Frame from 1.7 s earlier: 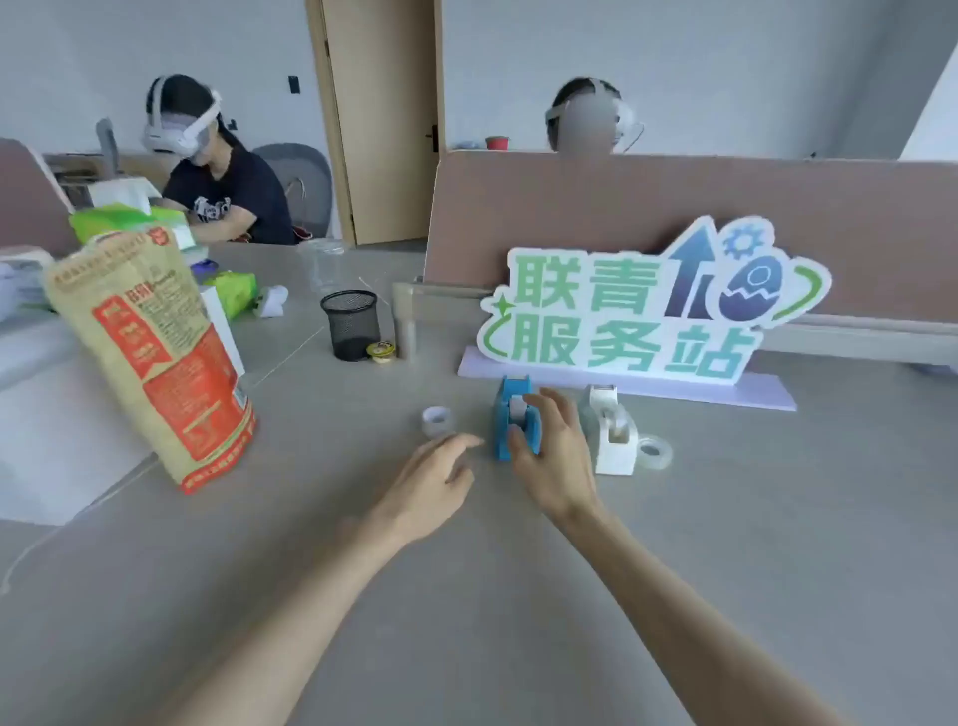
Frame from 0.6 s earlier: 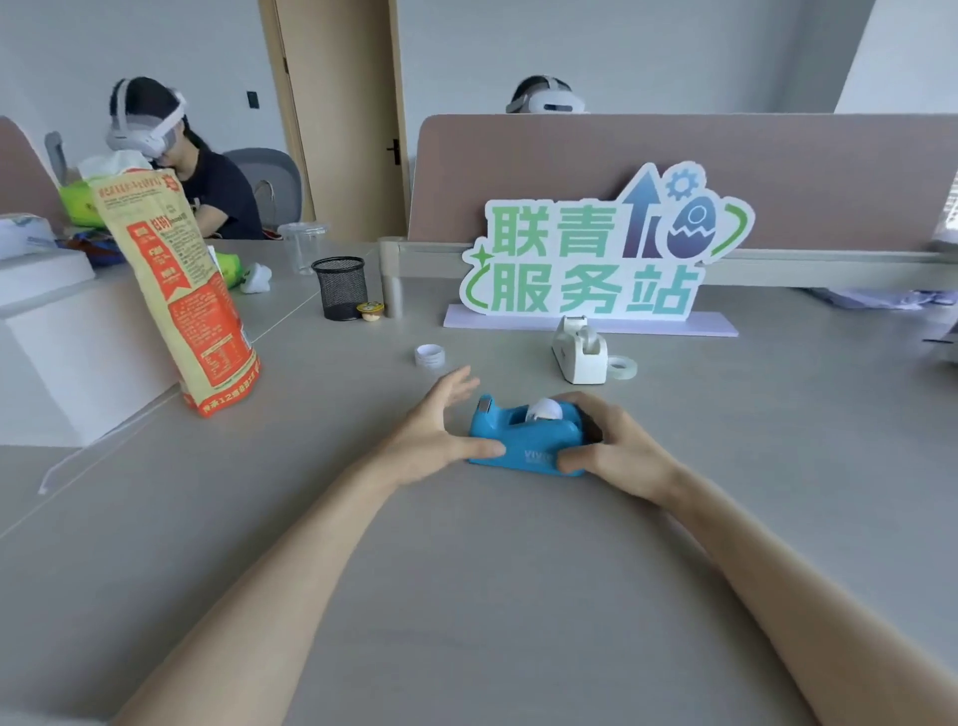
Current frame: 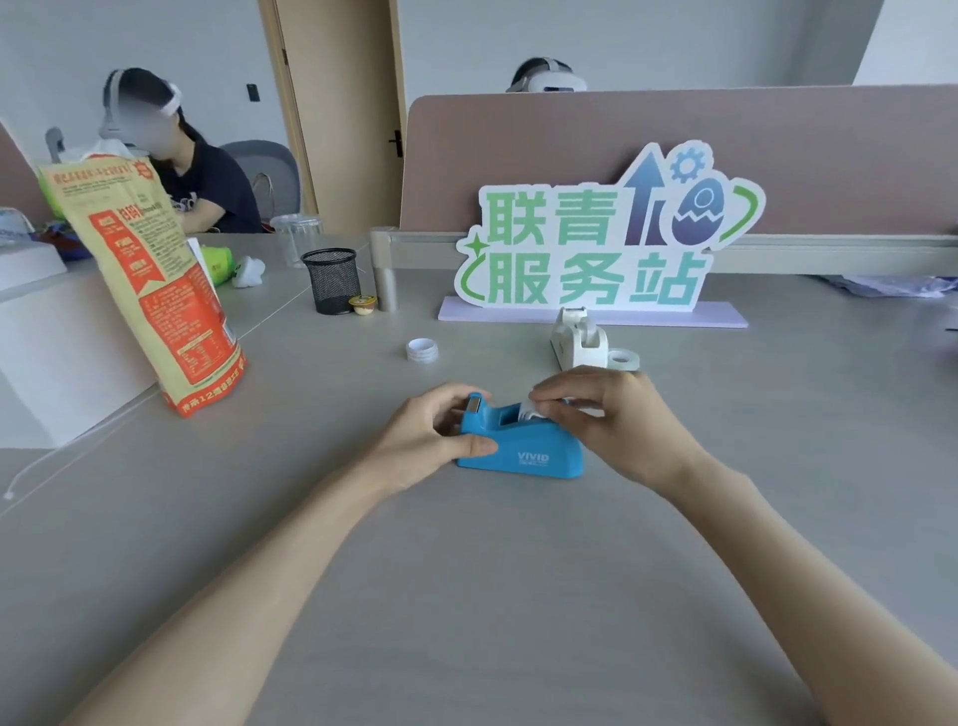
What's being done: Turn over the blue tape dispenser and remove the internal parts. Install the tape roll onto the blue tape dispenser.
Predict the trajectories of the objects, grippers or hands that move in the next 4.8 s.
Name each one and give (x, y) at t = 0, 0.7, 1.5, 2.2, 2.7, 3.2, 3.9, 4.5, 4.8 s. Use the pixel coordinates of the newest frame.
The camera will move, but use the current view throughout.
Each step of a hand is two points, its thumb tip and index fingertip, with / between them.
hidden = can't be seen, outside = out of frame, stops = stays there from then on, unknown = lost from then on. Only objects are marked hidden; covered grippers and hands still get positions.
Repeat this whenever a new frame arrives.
blue tape dispenser: (521, 445) (540, 444) (543, 418) (518, 402) stops
wide empty tape ring: (533, 410) (530, 413) (548, 371) (538, 418) (540, 427) (534, 433) stops
small white square spindle: hidden hidden (549, 378) (530, 428) (503, 432) (501, 437) (501, 437) (516, 430) (524, 393)
clear tape roll: (422, 350) (422, 350) (422, 350) (422, 350) (422, 350) (422, 350) (438, 391) (449, 357) (495, 373)
left hand: (488, 448)/(490, 403) (493, 441)/(498, 395) (500, 415)/(499, 375) (540, 455)/(516, 432) (502, 441)/(506, 432) (431, 403)/(438, 402) (439, 387)/(436, 396) (447, 356)/(446, 380) (470, 359)/(487, 381)
right hand: (548, 404)/(532, 404) (554, 401)/(528, 418) (571, 362)/(543, 351) (537, 414)/(539, 402) (540, 434)/(529, 420) (541, 432)/(523, 429) (520, 451)/(499, 426) (519, 438)/(514, 432) (526, 405)/(534, 372)

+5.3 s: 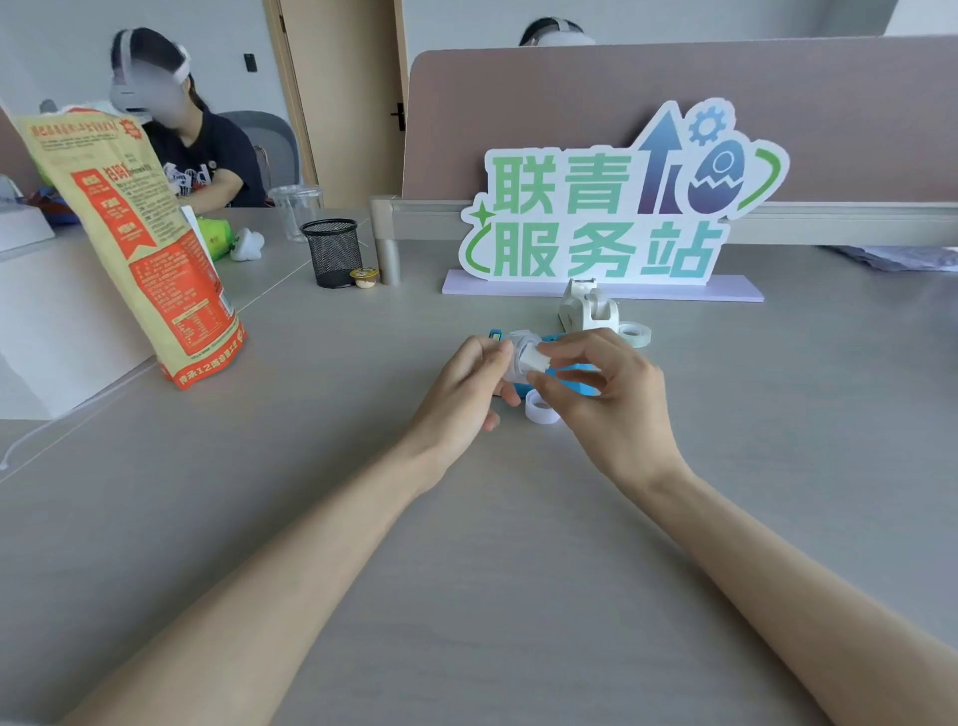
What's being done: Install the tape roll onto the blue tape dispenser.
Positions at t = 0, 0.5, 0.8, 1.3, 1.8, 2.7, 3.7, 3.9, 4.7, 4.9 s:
small white square spindle: (533, 361) (536, 366) (529, 371) (547, 355) (546, 355) (544, 382) (543, 394) (546, 396) (538, 350) (538, 352)
clear tape roll: (518, 355) (524, 358) (526, 364) (544, 355) (543, 356) (540, 380) (542, 395) (543, 398) (538, 358) (536, 359)
left hand: (503, 343)/(516, 363) (522, 359)/(518, 368) (516, 344)/(516, 364) (504, 336)/(525, 326) (537, 374)/(535, 334) (523, 349)/(532, 338) (506, 348)/(551, 337) (514, 364)/(546, 369) (505, 349)/(515, 361) (502, 350)/(515, 360)
right hand: (537, 374)/(539, 362) (535, 376)/(546, 368) (529, 364)/(537, 324) (552, 350)/(553, 335) (554, 350)/(549, 333) (543, 370)/(543, 333) (531, 372)/(559, 315) (530, 373)/(553, 327) (555, 390)/(540, 334) (540, 391)/(535, 332)

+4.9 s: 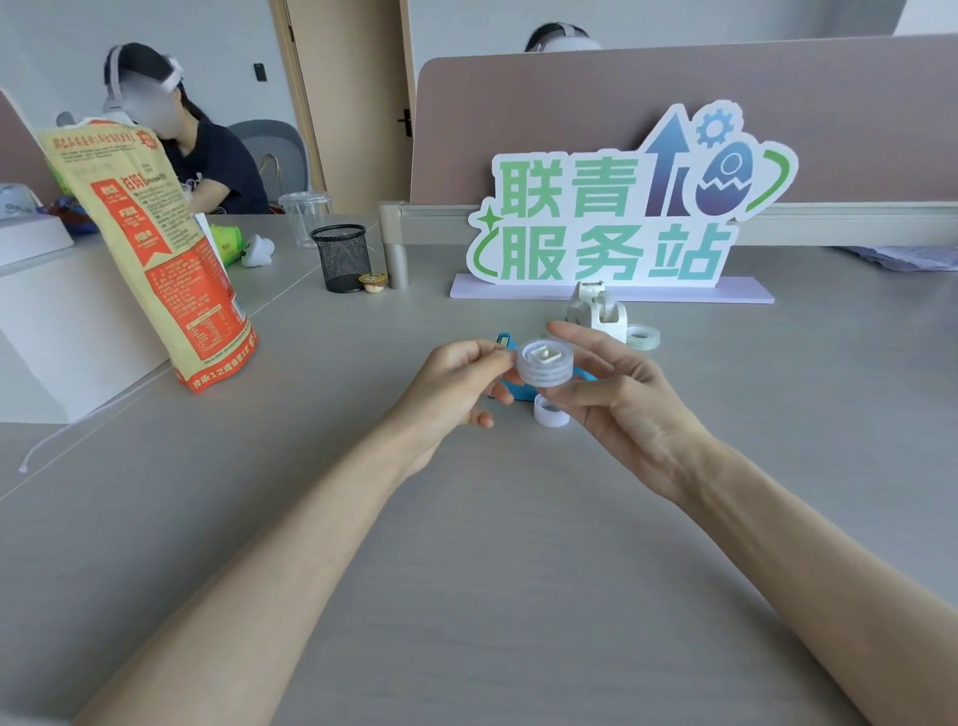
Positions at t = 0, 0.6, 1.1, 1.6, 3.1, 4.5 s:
small white square spindle: (546, 355) (562, 342) (573, 333) (566, 340) hidden hidden
clear tape roll: (545, 362) (548, 341) (570, 325) (567, 332) (566, 340) (551, 342)
left hand: (511, 354)/(523, 363) (504, 336)/(504, 344) (522, 331)/(521, 337) (520, 337)/(520, 341) (533, 345)/(528, 350) (455, 317)/(460, 330)
right hand: (549, 393)/(544, 335) (553, 346)/(555, 327) (581, 332)/(579, 308) (579, 336)/(570, 313) (603, 346)/(564, 333) (580, 354)/(566, 322)

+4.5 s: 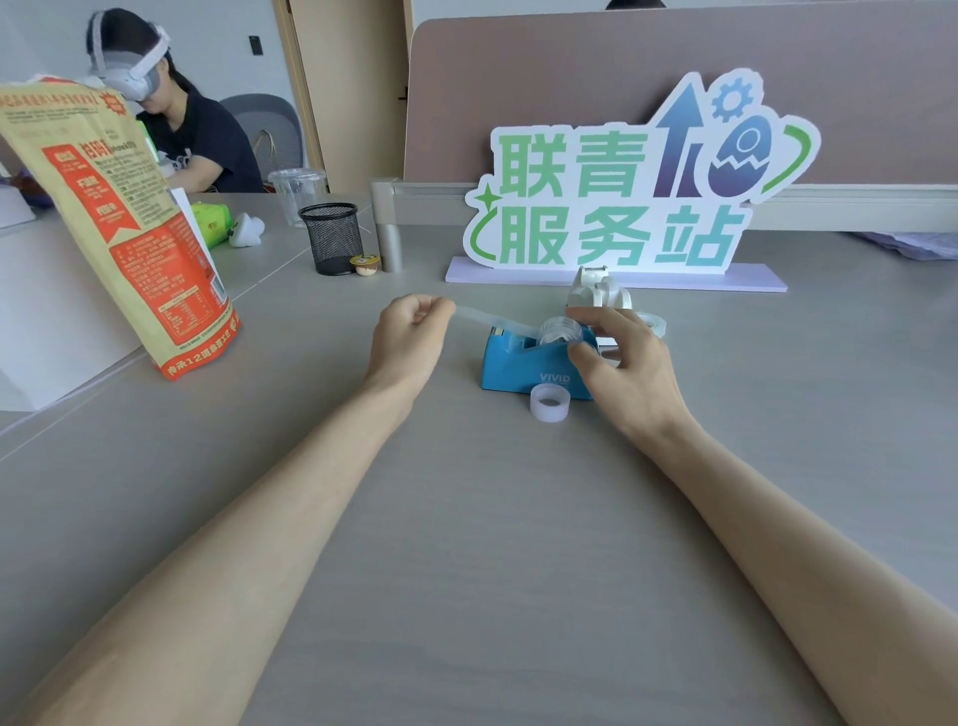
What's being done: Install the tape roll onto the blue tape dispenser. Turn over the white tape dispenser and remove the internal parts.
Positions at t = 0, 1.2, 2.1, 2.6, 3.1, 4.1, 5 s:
blue tape dispenser: (533, 367) (533, 365) (533, 366) (518, 353) (500, 338) (485, 302) (485, 302)
wide empty tape ring: (549, 403) (549, 403) (549, 403) (549, 403) (549, 403) (549, 403) (429, 324)
left hand: (447, 302)/(452, 317) (471, 359)/(469, 378) (492, 371)/(463, 383) (515, 380)/(491, 342) (508, 359)/(489, 331) (478, 334)/(466, 336) (433, 330)/(428, 326)
right hand: (581, 345)/(567, 309) (579, 343)/(570, 311) (572, 344)/(574, 313) (552, 363)/(550, 331) (505, 350)/(519, 324) (524, 341)/(529, 308) (563, 387)/(552, 390)

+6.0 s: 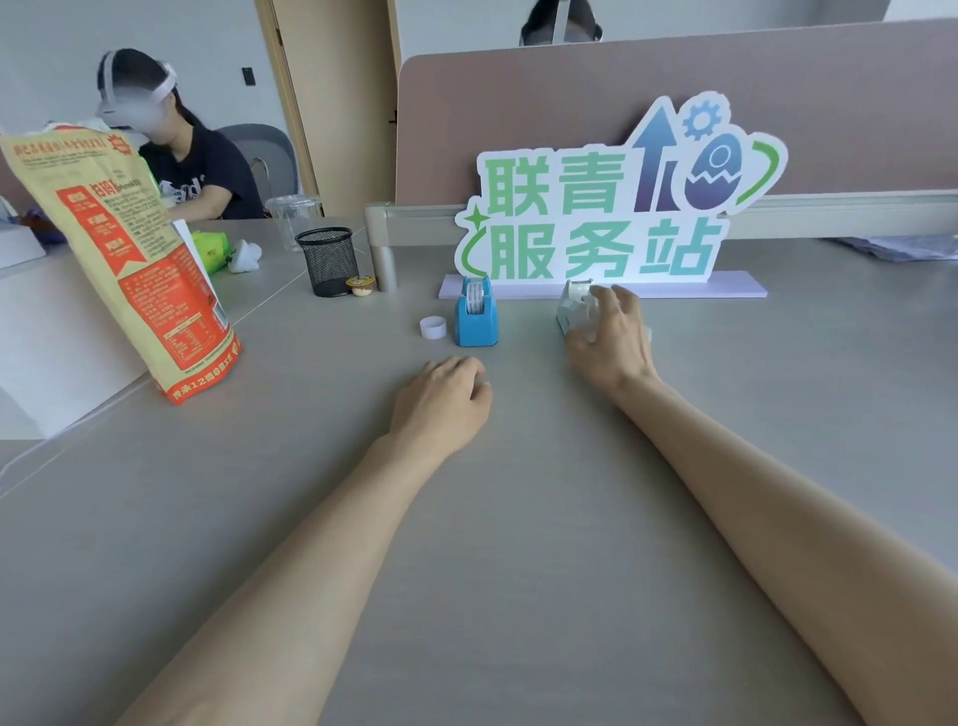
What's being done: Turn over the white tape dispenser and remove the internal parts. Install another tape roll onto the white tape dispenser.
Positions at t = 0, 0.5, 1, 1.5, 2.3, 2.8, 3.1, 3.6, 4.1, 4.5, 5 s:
white tape dispenser: (581, 311) (568, 325) (577, 422) (581, 425) (588, 385) stops
thin translucent tape ring: hidden hidden (595, 380) (594, 379) (583, 390) (590, 401) (595, 394) (625, 420) stops
small white square spindle: hidden hidden hidden hidden (578, 394) (570, 401) (571, 403) (559, 395) (564, 390) (551, 383) (553, 344)
greenish clear tape roll: (634, 334) (634, 334) (634, 334) (634, 334) (634, 334) (634, 334) (634, 334) (634, 334) (627, 334) (641, 357) (600, 343)
left hand: (478, 376)/(476, 374) (481, 376)/(484, 361) (545, 420)/(542, 354) (545, 418)/(543, 374) (547, 391)/(528, 372) (576, 410)/(560, 390) (575, 412)/(560, 397) (563, 409)/(554, 394) (570, 405)/(564, 389) (555, 397)/(554, 380) (555, 353)/(547, 335)
right hand: (575, 332)/(592, 291) (567, 346)/(582, 295) (589, 385)/(582, 375) (611, 363)/(590, 366) (590, 374)/(592, 377) (584, 388)/(588, 388) (587, 386)/(591, 380) (636, 426)/(621, 430) (644, 352)/(627, 326) (655, 359)/(654, 349) (618, 345)/(594, 360)

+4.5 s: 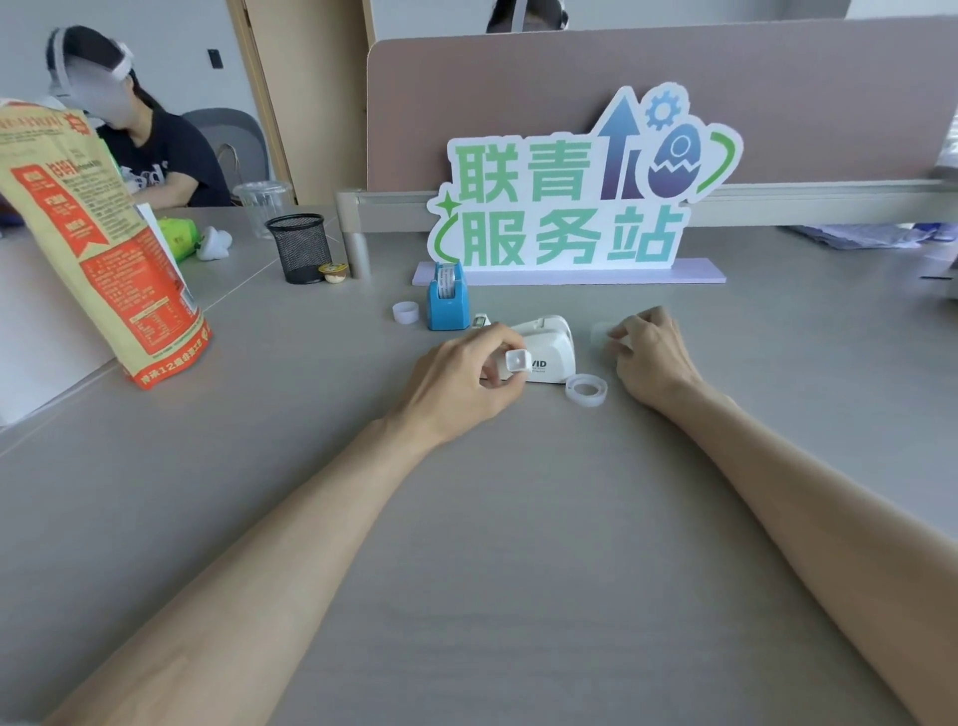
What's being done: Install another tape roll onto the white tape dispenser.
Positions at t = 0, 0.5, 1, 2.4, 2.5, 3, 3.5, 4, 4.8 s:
small white square spindle: (516, 361) (517, 323) (543, 325) (555, 336) (557, 330) (561, 330) (559, 332) (553, 327) (552, 322)
greenish clear tape roll: (605, 338) (561, 321) (554, 330) (559, 331) (562, 324) (559, 330) (559, 330) (551, 327) (559, 336)
left hand: (520, 374)/(519, 358) (519, 331)/(512, 314) (542, 338)/(534, 321) (556, 337)/(534, 320) (557, 328)/(530, 301) (550, 333)/(548, 331) (545, 336)/(542, 335) (541, 330)/(533, 326) (529, 328)/(532, 329)
right hand: (618, 339)/(618, 330) (578, 323)/(556, 338) (570, 333)/(547, 339) (570, 332)/(551, 331) (574, 327)/(553, 324) (562, 338)/(561, 321) (563, 339)/(562, 323) (555, 335)/(560, 313) (563, 353)/(562, 324)

